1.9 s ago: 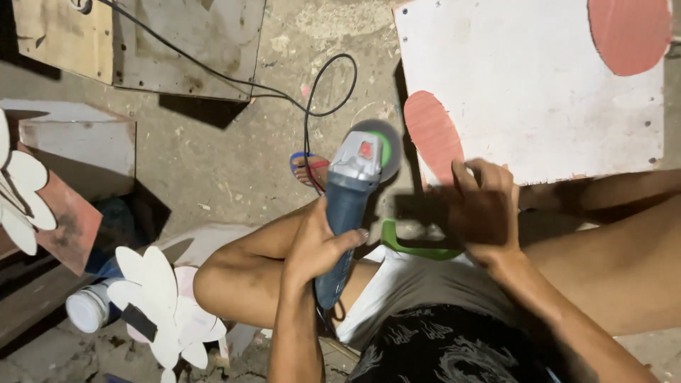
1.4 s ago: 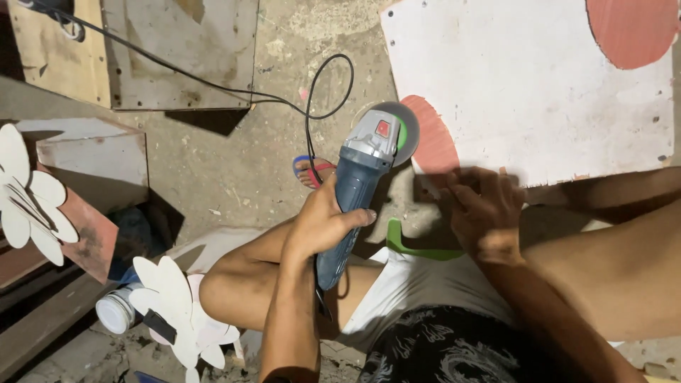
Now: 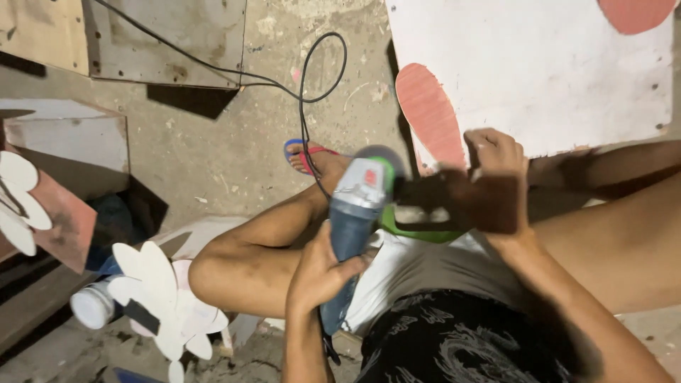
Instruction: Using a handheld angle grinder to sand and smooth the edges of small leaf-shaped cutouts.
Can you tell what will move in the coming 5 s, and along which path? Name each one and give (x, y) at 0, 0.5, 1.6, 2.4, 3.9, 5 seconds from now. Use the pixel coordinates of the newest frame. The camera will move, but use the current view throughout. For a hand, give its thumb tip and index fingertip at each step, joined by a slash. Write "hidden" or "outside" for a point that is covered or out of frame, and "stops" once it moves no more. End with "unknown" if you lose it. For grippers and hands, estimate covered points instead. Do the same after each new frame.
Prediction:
blue and silver angle grinder: (353, 226) (327, 227) (344, 168) (362, 113) (339, 225) (352, 207)
red and tan leaf-shaped plywood cutout: (431, 117) (451, 118) (423, 92) (424, 97) (421, 105) (421, 99)
left hand: (376, 259)/(356, 234) (345, 255)/(332, 232) (351, 207)/(341, 163) (362, 158)/(354, 129) (352, 257)/(340, 228) (365, 239)/(353, 206)
right hand: (449, 162)/(468, 141) (499, 106)/(471, 76) (446, 41)/(450, 36) (452, 36)/(462, 39) (444, 73)/(426, 61) (442, 102)/(427, 60)

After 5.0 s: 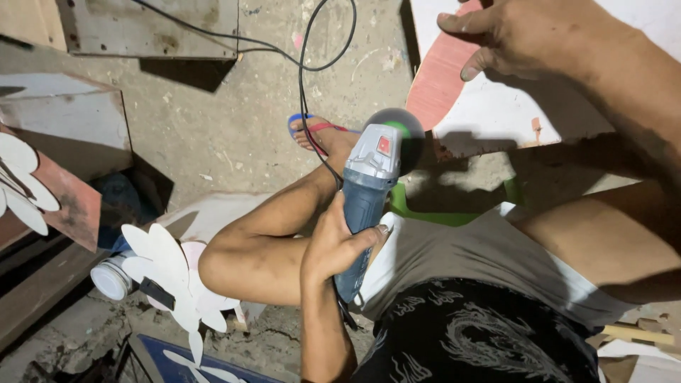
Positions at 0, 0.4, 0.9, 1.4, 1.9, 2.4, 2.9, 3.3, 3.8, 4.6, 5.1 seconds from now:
blue and silver angle grinder: (365, 194) (374, 211) (331, 206) (292, 119) (356, 138) (341, 122) (362, 137) (371, 135) (351, 118) (345, 108) (372, 122)
red and tan leaf-shaped plywood cutout: (444, 69) (441, 71) (454, 61) (454, 18) (484, 20) (452, 85) (467, 73) (466, 72) (457, 72) (451, 69) (475, 53)
left hand: (380, 229)/(366, 192) (392, 247)/(379, 217) (362, 229)/(339, 192) (339, 153)/(308, 134) (374, 184)/(349, 153) (365, 162)/(337, 136) (377, 180)/(345, 147) (384, 176)/(356, 140) (363, 152)/(336, 116) (364, 147)/(339, 113) (393, 163)/(365, 130)
right hand: (468, 72)/(452, 21) (467, 67)/(453, 29) (509, 26)/outside (430, 69)/(472, 39) (517, 14)/(506, 7) (482, 62)/(469, 68) (474, 108)/(489, 64) (469, 109)/(477, 81) (469, 108)/(475, 83) (475, 102)/(478, 73) (502, 65)/(499, 53)

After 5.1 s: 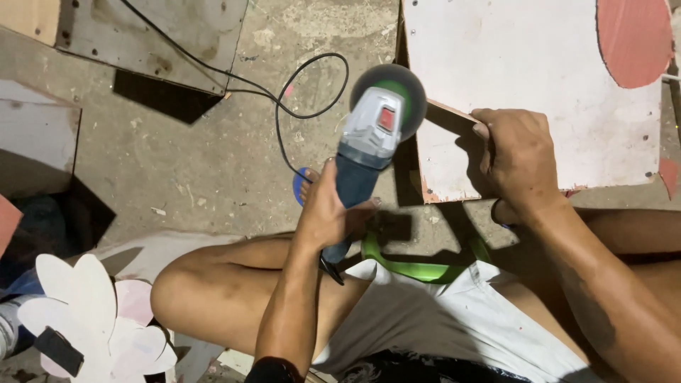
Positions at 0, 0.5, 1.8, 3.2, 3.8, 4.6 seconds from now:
blue and silver angle grinder: (362, 163) (318, 149) (345, 160) (309, 171) (307, 168) (384, 182)
red and tan leaf-shaped plywood cutout: (455, 115) (452, 102) (446, 129) (442, 123) (469, 110) (460, 90)
left hand: (379, 203)/(352, 171) (341, 180)/(321, 153) (367, 201)/(337, 175) (329, 197)/(307, 183) (329, 195)/(304, 180) (397, 219)/(367, 176)
right hand: (479, 127)/(475, 117) (494, 113)/(492, 109) (477, 145)/(502, 107) (461, 146)/(490, 106) (530, 109)/(525, 62) (486, 118)/(467, 131)

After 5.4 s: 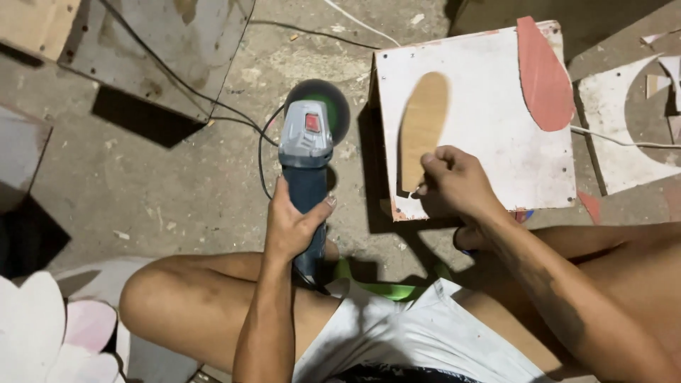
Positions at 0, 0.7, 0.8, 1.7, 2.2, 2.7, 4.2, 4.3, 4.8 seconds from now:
blue and silver angle grinder: (305, 176) (309, 192) (307, 193) (298, 183) (328, 183) (327, 146) (336, 177) stops
red and tan leaf-shaped plywood cutout: (424, 128) (411, 132) (411, 132) (411, 132) (385, 127) (384, 126) (380, 128) stops
left hand: (334, 200)/(310, 178) (345, 225)/(329, 202) (346, 226)/(328, 205) (338, 192)/(309, 186) (347, 194)/(294, 160) (349, 166)/(306, 118) (360, 192)/(312, 152) stops
right hand: (423, 162)/(422, 170) (308, 286)/(315, 261) (312, 281)/(323, 255) (331, 260)/(351, 226) (395, 147)/(386, 108) (398, 142)/(378, 109) (391, 148)/(381, 110) stops

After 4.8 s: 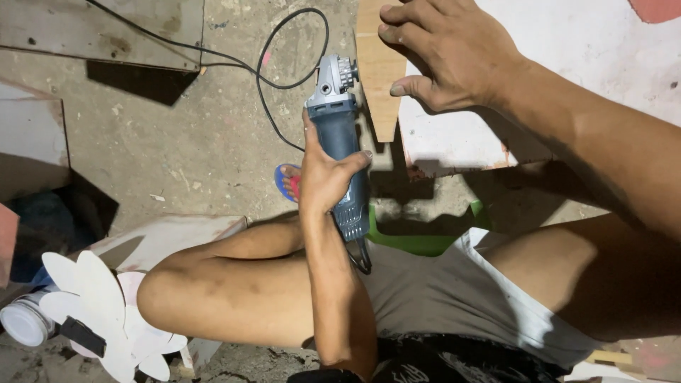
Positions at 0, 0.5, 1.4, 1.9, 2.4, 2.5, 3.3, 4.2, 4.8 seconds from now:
blue and silver angle grinder: (337, 136) (342, 146) (341, 210) (316, 176) (330, 168) (331, 168) (313, 158) (273, 89) (336, 38)
red and tan leaf-shaped plywood cutout: (380, 64) (382, 67) (386, 58) (395, 23) (410, 35) (410, 34) (419, 116) (477, 65) (444, 52)
left hand: (368, 154)/(304, 108) (370, 164)/(308, 120) (364, 221)/(326, 181) (344, 179)/(292, 151) (354, 181)/(295, 146) (356, 182)/(297, 145) (345, 174)/(306, 148) (292, 135)/(224, 4) (335, 91)/outside
right hand: (392, 91)/(386, 31) (393, 87)/(396, 31) (403, 79)/(400, 25) (387, 86)/(395, 20) (431, 58)/outside (430, 55)/outside (439, 115)/(426, 101) (468, 110)/(457, 88) (447, 78)/(444, 85)

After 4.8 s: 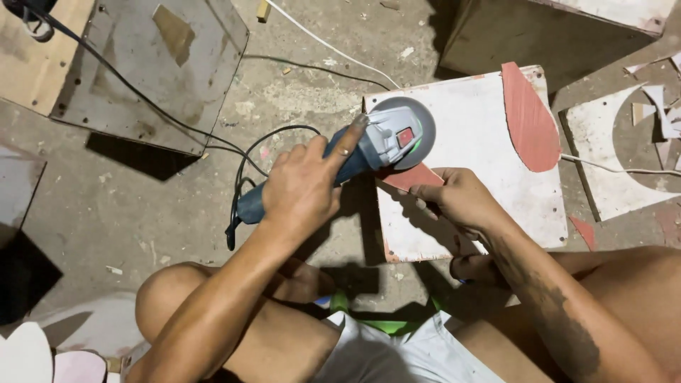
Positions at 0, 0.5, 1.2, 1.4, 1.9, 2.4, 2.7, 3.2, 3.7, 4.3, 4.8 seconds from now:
blue and silver angle grinder: (343, 157) (254, 141) (272, 160) (263, 167) (298, 247) (307, 245) (324, 242) (329, 240) (319, 245) (316, 245) (324, 235)
red and tan leaf-shaped plywood cutout: (415, 178) (477, 149) outside hidden hidden hidden hidden hidden hidden hidden hidden
red and tan leaf-shaped plywood cutout: (530, 120) (530, 120) (530, 120) (530, 120) (518, 103) (390, 198) (386, 195) (390, 191) (391, 174) (401, 152) (380, 185)
left hand: (335, 191)/(358, 126) (262, 176)/(233, 104) (282, 193)/(236, 123) (288, 194)/(216, 141) (322, 256)/(287, 240) (334, 247)/(305, 234) (347, 245)/(320, 236) (350, 243)/(324, 225) (339, 244)/(317, 232) (338, 243)/(297, 221) (341, 241)/(289, 209)
right hand: (416, 193)/(413, 197) (525, 156)/(521, 193) outside (546, 78)/(576, 53) (536, 124)/(537, 121) (419, 194)/(398, 180) (389, 216)/(387, 166) (391, 203)/(398, 121) (399, 246)/(392, 225) (412, 158)/(423, 146) (386, 199)/(376, 158)

